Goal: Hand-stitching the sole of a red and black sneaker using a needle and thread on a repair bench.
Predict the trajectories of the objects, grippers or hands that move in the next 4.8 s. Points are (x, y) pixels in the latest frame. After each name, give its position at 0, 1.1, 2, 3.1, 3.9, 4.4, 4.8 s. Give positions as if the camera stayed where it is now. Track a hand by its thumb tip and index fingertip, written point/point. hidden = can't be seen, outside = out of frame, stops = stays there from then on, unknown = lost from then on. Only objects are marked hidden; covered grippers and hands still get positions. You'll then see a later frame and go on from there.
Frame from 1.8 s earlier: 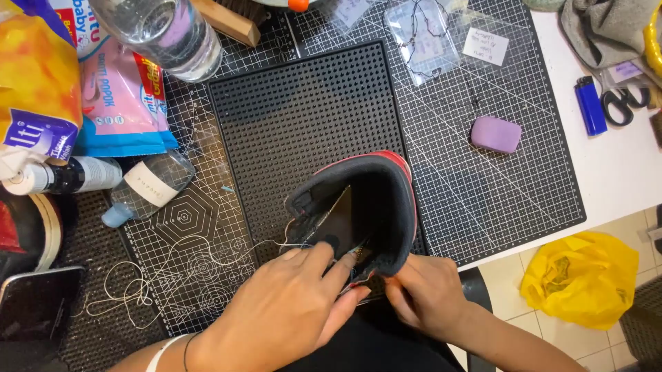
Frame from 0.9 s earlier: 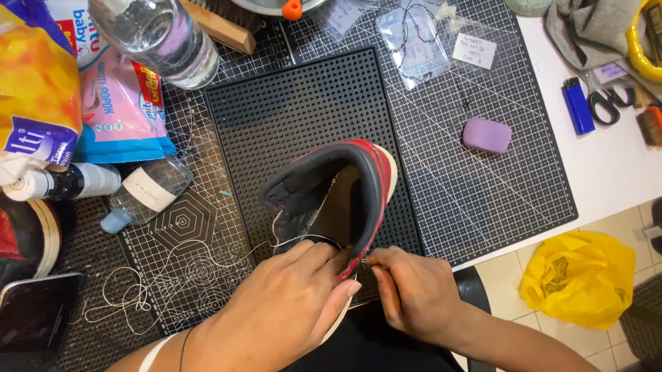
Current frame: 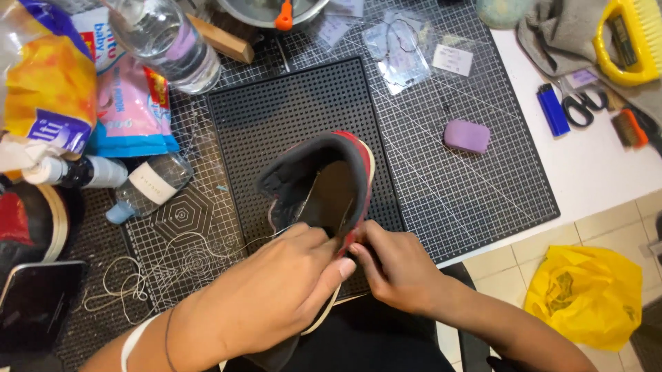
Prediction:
red and black high-top sneaker: (319, 207) (340, 209) (329, 240) (329, 216) (327, 215) (334, 217) (340, 224)
long white stitching thread: (155, 271) (155, 270) (167, 264) (187, 260) (164, 263) (153, 265) (144, 265)
left hand: (351, 266)/(345, 271) (330, 239)/(315, 225) (347, 172)/(342, 190) (317, 248)/(320, 262) (321, 245)/(308, 254) (303, 251)/(320, 248) (282, 256)/(318, 248)
right hand: (354, 250)/(351, 245) (364, 253)/(352, 251) (361, 256)/(352, 250) (369, 251)/(357, 238) (360, 259)/(351, 251) (375, 253)/(358, 250) (392, 273)/(370, 264)

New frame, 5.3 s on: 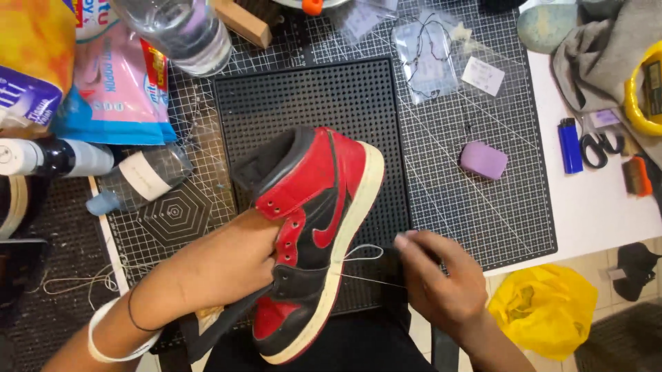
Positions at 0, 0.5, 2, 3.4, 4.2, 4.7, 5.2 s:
red and black high-top sneaker: (316, 238) (295, 225) (283, 240) (274, 231) (280, 229) (284, 230) (287, 229)
stitching awl with red-brown handle: (429, 254) (448, 209) stops
long white stitching thread: (357, 258) (335, 270) (311, 266) (308, 268) (338, 256) (332, 262) (322, 247)
left hand: (298, 249)/(313, 247) (283, 234)/(295, 225) (287, 247)/(281, 249) (257, 184)/(275, 179) (260, 214)/(285, 196) (263, 245)/(265, 236) (272, 226)/(276, 211)
right hand: (410, 254)/(398, 241) (359, 259)/(355, 252) (320, 273)/(311, 280) (318, 315)/(314, 304) unknown

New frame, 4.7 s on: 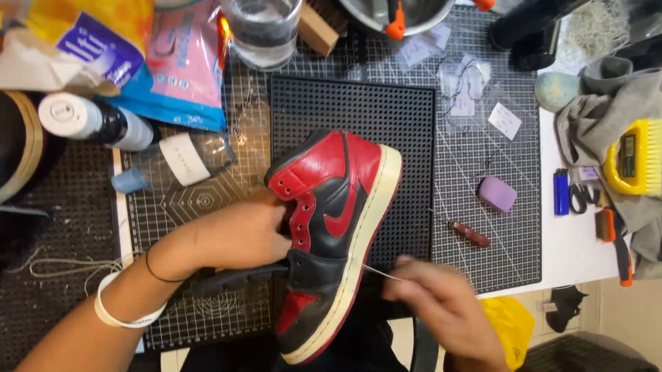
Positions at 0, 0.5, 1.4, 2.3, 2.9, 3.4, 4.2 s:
red and black high-top sneaker: (331, 236) (330, 234) (337, 237) (332, 244) (339, 249) (368, 253) (370, 256)
stitching awl with red-brown handle: (468, 234) (468, 234) (468, 234) (468, 234) (459, 249) (422, 296) (393, 295)
long white stitching thread: (379, 272) (376, 257) (385, 248) (381, 272) (422, 302) stops
left hand: (313, 247)/(313, 238) (318, 230)/(323, 216) (311, 211)/(314, 204) (150, 171)/(168, 181) (367, 290)/(369, 251) (397, 296)/(397, 262) (404, 300)/(391, 296)
right hand: (396, 287)/(386, 296) (409, 274)/(404, 265) (391, 242)/(402, 239) (599, 342)/(583, 353) (462, 263)/(463, 253) (431, 302)/(418, 283) (421, 324)/(407, 291)

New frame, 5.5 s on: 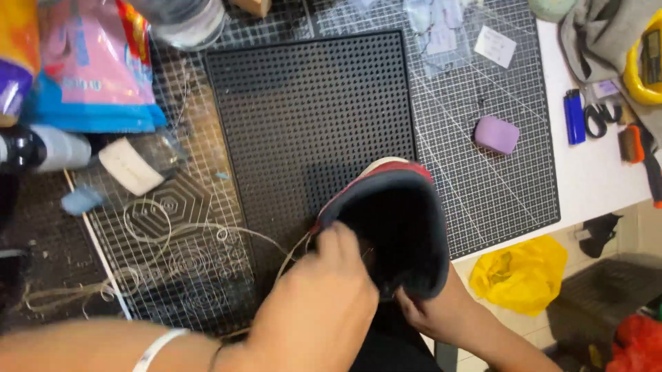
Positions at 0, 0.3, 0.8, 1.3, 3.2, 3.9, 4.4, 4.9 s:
red and black high-top sneaker: (383, 232) (388, 229) (378, 233) (379, 260) (336, 229) (329, 226) stops
stitching awl with red-brown handle: hidden hidden hidden hidden (412, 272) (432, 189) (452, 201) (452, 201)
long white stitching thread: (155, 238) (157, 263) (146, 315) (160, 347) (398, 264) (380, 254) (368, 253) (372, 249)
left hand: (354, 288)/(343, 259) (354, 264)/(345, 270) (358, 311)/(343, 307) (449, 248)/(446, 265) (343, 254)/(339, 263) (301, 245)/(314, 247) (301, 237)/(294, 242) (296, 233)/(299, 232)
right hand: (382, 270)/(387, 271) (386, 273)/(399, 282) (391, 271)/(413, 289) (392, 271)/(405, 281) (432, 278)/(422, 299) (439, 213)/(448, 196) (380, 254)/(377, 250) (405, 247)/(377, 241)

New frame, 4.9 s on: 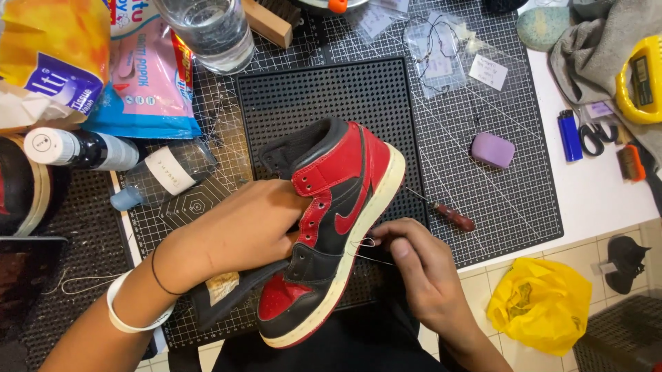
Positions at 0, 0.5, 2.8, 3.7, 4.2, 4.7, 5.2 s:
red and black high-top sneaker: (331, 227) (327, 227) (308, 219) (294, 215) (304, 218) stops
long white stitching thread: (368, 246) (371, 249) (370, 218) (348, 236) (342, 229) (353, 226) (365, 222)
left hand: (301, 229)/(304, 228) (312, 231)/(302, 230) (293, 202)/(309, 200) (286, 223)/(281, 218) (295, 220)/(279, 222) (298, 225)/(279, 225) (299, 226)/(282, 224)
right hand: (395, 241)/(373, 238) (397, 249)/(391, 262) outside/(652, 218) (417, 221)/(419, 244) (330, 231)/(329, 227) (337, 220)/(342, 222) (346, 221)/(349, 219)

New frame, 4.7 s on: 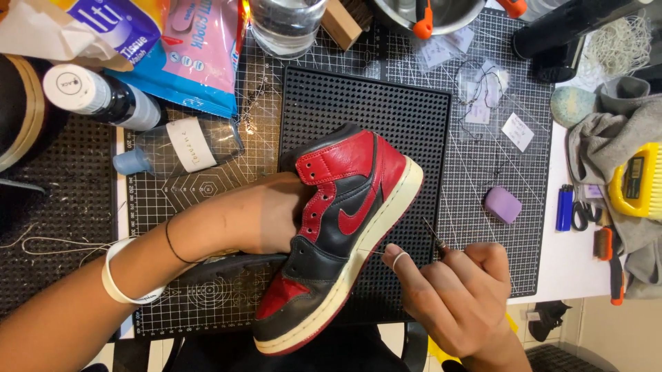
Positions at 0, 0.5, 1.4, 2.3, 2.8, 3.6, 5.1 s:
red and black high-top sneaker: (339, 232) (343, 235) (338, 242) (357, 244) (365, 246) (364, 242) (375, 245)
stitching awl with red-brown handle: (441, 246) (441, 246) (441, 246) (428, 281) (390, 274) (372, 269) hidden
long white stitching thread: (391, 256) (403, 255) (402, 286) (160, 247) (160, 247) (160, 247) (170, 256)
left hand: (329, 240)/(309, 235) (329, 241)/(312, 234) (276, 125)/(277, 153) (383, 281)/(375, 240) (393, 284)/(375, 255) (389, 275)/(372, 253) (377, 276)/(369, 272)
right hand: (389, 252)/(398, 258) (403, 258)/(408, 257) outside (474, 307)/(457, 286) (430, 291)/(425, 273) (411, 313)/(399, 271) (397, 286)/(400, 271)

